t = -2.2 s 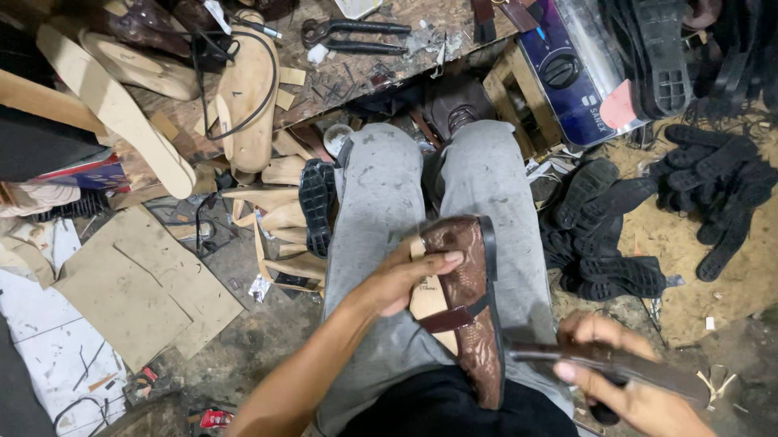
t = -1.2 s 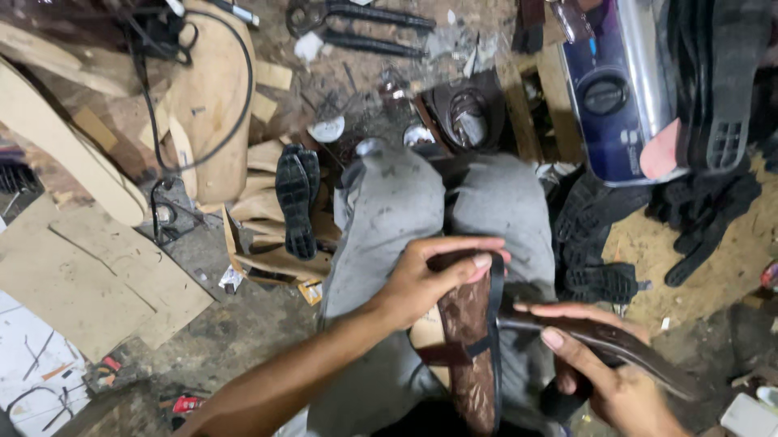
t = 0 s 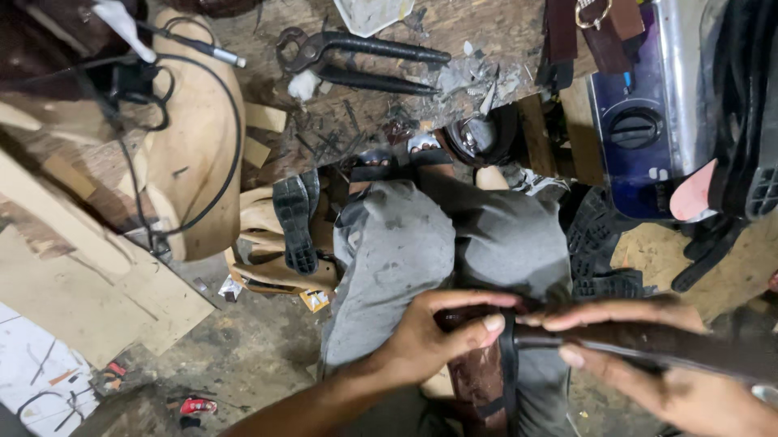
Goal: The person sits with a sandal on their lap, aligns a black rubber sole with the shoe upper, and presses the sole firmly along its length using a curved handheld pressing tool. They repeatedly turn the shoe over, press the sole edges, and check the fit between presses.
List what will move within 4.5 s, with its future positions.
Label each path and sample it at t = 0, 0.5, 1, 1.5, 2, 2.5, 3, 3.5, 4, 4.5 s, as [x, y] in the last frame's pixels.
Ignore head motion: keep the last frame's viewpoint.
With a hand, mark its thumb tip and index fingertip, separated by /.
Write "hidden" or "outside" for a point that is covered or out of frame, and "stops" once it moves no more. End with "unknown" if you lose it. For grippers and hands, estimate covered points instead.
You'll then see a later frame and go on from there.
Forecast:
brown buckled shoe with black sole on a last: [478, 382] outside outside outside outside outside outside [458, 370] [461, 364] [463, 360]
curved metal cobbler's hammer with black handle: [644, 346] outside outside outside outside outside outside outside outside outside
left hand: [493, 328]/[509, 309] outside outside outside outside outside outside [458, 411]/[455, 382] [459, 410]/[451, 370] [463, 405]/[458, 375]
right hand: [572, 363]/[550, 323] outside outside outside outside outside outside outside outside outside

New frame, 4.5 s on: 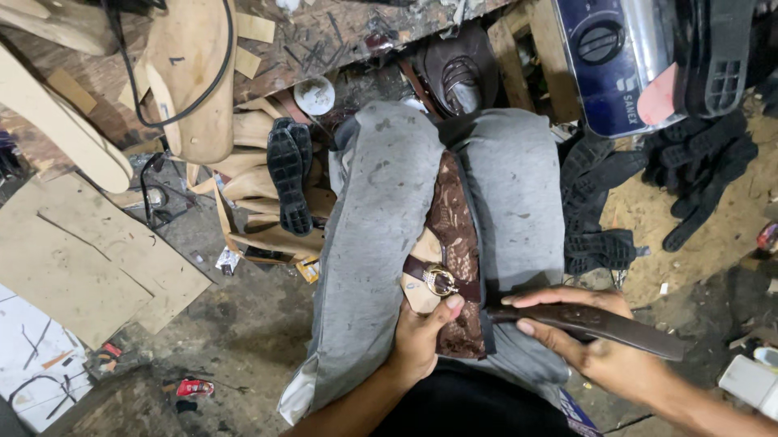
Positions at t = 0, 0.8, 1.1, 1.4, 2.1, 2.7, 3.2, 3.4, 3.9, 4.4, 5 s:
brown buckled shoe with black sole on a last: [452, 261] [454, 295] [459, 324] [451, 301] [452, 292] [453, 294] [454, 293] [452, 289] [473, 348] [439, 331] [440, 308]
curved metal cobbler's hammer with black handle: [583, 322] [577, 339] [576, 410] [563, 414] [578, 334] [572, 318] [580, 294] [577, 279] [585, 332] [545, 337] [568, 346]
left hand: [454, 302]/[448, 278] [452, 328]/[449, 298] [456, 353]/[455, 326] [454, 337]/[448, 311] [453, 336]/[443, 306] [457, 337]/[443, 299] [457, 332]/[446, 304] [456, 330]/[446, 299] [454, 407]/[434, 328] [457, 216]/[481, 229] [438, 172]/[473, 211]
right hand: [531, 330]/[522, 307] [541, 337]/[520, 317] [535, 389]/[536, 365] [514, 382]/[519, 362] [529, 326]/[521, 309] [529, 308]/[522, 291] [522, 278]/[512, 263] [521, 277]/[515, 255] [583, 318]/[552, 307] [523, 334]/[504, 309] [514, 322]/[511, 300]

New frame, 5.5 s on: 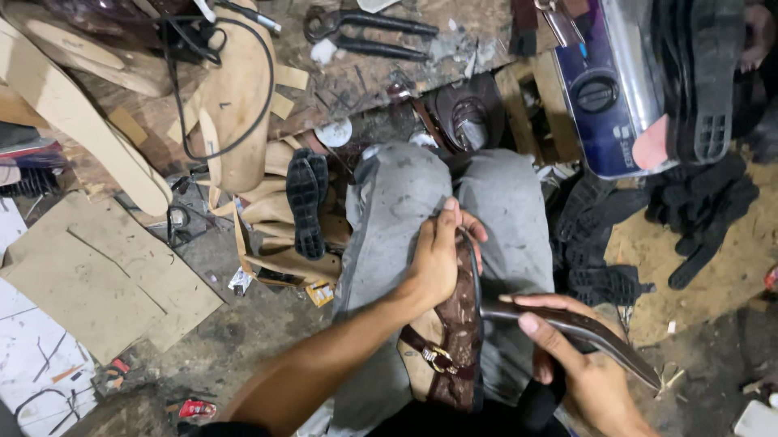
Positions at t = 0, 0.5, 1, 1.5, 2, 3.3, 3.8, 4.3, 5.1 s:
brown buckled shoe with black sole on a last: [452, 325] [452, 320] [456, 314] [456, 334] [453, 358] [501, 351] [470, 351] [478, 324] [477, 328]
curved metal cobbler's hammer with black handle: [571, 328] [571, 294] [563, 238] [653, 256] [606, 334] outside outside stops
left hand: [446, 203]/[478, 240] [445, 202]/[477, 239] [449, 202]/[479, 240] [453, 212]/[482, 249] [457, 232]/[486, 250] [549, 409]/[548, 304] [422, 293]/[384, 210] [377, 229]/[399, 202] [363, 230]/[389, 204]
right hand: [515, 330]/[514, 304] [524, 297]/[515, 283] [508, 250]/[506, 231] [547, 240]/[541, 217] [525, 298]/[518, 274] [567, 409]/[566, 385] [568, 368]/[616, 296] [519, 386]/[537, 307] [514, 388]/[527, 313]

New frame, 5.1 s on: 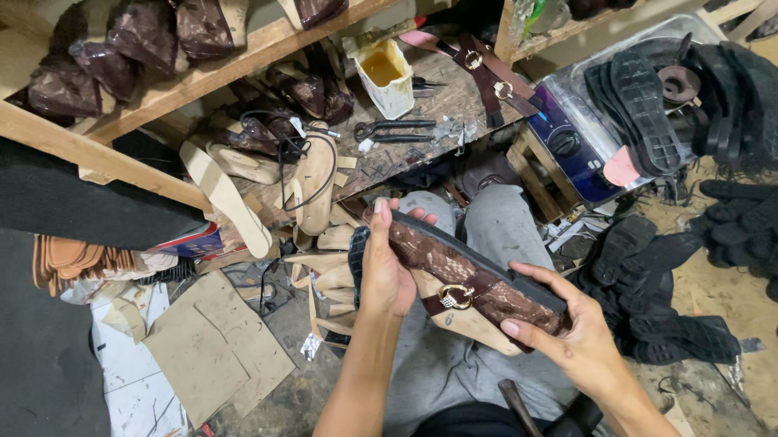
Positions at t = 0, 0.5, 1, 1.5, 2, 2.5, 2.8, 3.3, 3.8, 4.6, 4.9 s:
brown buckled shoe with black sole on a last: [468, 279] [460, 278] [486, 350] [484, 352] [487, 346] [485, 351] [491, 354] [492, 350] [499, 357] [484, 340] [467, 265]
curved metal cobbler's hammer with black handle: [530, 422] [530, 422] outside [565, 351] [532, 313] [552, 340] [524, 306] [543, 291] [524, 227] [532, 215] [611, 254]
left hand: [377, 206]/[398, 201] [447, 291]/[446, 269] [473, 368]/[482, 352] [481, 378]/[480, 355] [489, 377]/[488, 358] [470, 372]/[483, 362] [478, 376]/[492, 372] [487, 374]/[488, 362] [495, 380]/[488, 362] [481, 364]/[482, 340] [398, 260]/[412, 242]
right hand: [507, 328]/[511, 273] [536, 381]/[532, 321] outside [562, 398]/[552, 383] [524, 382]/[520, 363] [563, 370]/[548, 364] [529, 355]/[528, 336] [549, 339]/[550, 330] [531, 291]/[531, 283] [529, 253]/[521, 249] [580, 265]/[573, 252]

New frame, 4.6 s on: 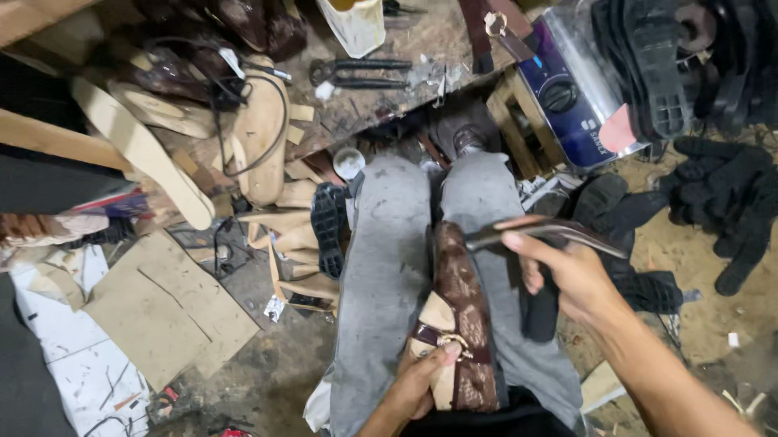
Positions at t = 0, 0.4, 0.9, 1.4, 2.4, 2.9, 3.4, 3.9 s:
brown buckled shoe with black sole on a last: [457, 322] [448, 262] [439, 199] [430, 178] [432, 196] [426, 197] [431, 197] [435, 196]
curved metal cobbler's hammer with black handle: [547, 238] [614, 263] [590, 234] [520, 192] [460, 230] [454, 215] [669, 301] [534, 282]
left hand: [454, 349]/[455, 319] [366, 258]/[383, 230] [390, 189]/[371, 168] [395, 175]/[372, 154] [369, 192]/[347, 174] stops
right hand: [516, 241]/[505, 233] [570, 257]/[562, 240] [525, 225]/[529, 202] [465, 196]/[459, 167] [455, 265]/[468, 269] [457, 257]/[463, 236] [580, 300]/[569, 281] [500, 288]/[508, 268]

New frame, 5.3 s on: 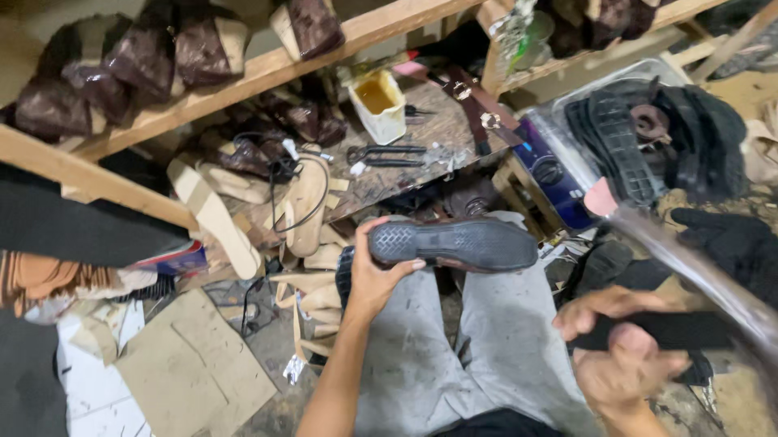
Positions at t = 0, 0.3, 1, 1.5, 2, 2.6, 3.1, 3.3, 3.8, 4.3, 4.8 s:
brown buckled shoe with black sole on a last: [452, 245] [446, 239] [449, 241] [447, 235] [448, 233] [454, 250] [450, 262] [451, 262] [434, 293] [468, 287] [480, 261]
curved metal cobbler's hammer with black handle: [693, 291] [454, 249] [487, 316] [419, 260] [438, 265] outside stops
left hand: [421, 264]/[386, 220] [419, 262]/[384, 218] [418, 263]/[383, 221] [417, 261]/[383, 222] [420, 257]/[385, 216] [351, 239]/[385, 215] [350, 234]/[400, 233] [362, 280]/[405, 220] [462, 324]/[425, 249] [480, 318]/[456, 245] [360, 282]/[362, 250]
right hand: [617, 340]/[588, 322] [470, 286]/[477, 273] [444, 308]/[441, 290] [436, 281]/[441, 263] [459, 290]/[454, 270] [566, 341]/[581, 337] [487, 301]/[496, 245] [485, 300]/[492, 238] [465, 340]/[458, 278] [463, 345]/[491, 260] [571, 274]/[546, 238]

